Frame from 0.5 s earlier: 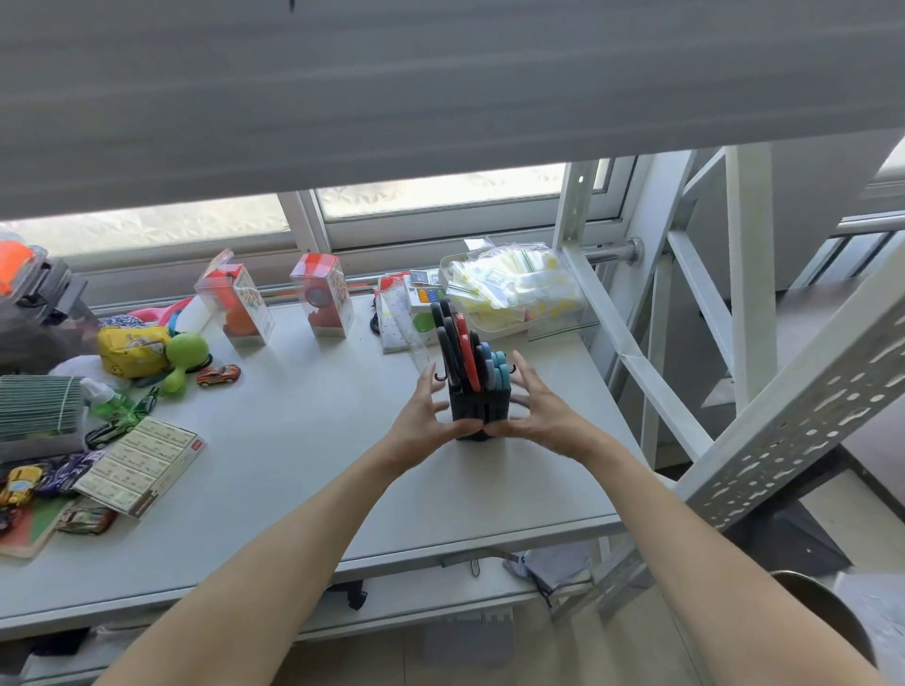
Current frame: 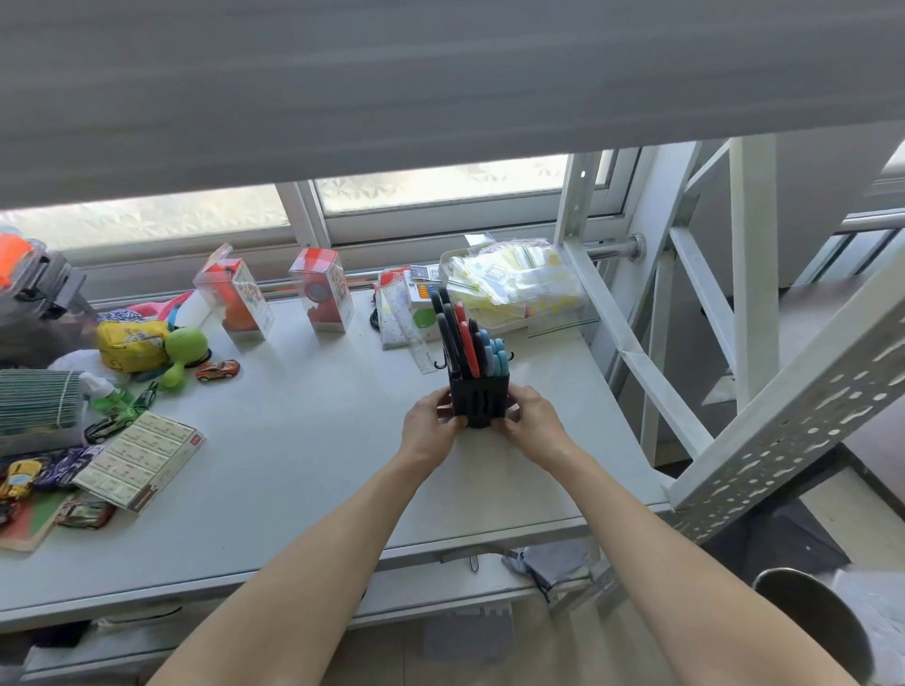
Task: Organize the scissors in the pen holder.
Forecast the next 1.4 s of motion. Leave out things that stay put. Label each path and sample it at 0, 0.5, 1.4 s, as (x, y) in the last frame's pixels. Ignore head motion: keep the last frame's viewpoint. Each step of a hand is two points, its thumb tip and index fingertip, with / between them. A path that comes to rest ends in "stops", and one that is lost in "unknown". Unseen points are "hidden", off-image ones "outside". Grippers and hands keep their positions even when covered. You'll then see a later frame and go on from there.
left hand: (461, 417)/(463, 390) (466, 419)/(449, 399) (489, 380)/(464, 318)
right hand: (495, 417)/(487, 387) (492, 419)/(511, 386) (477, 423)/(495, 375)

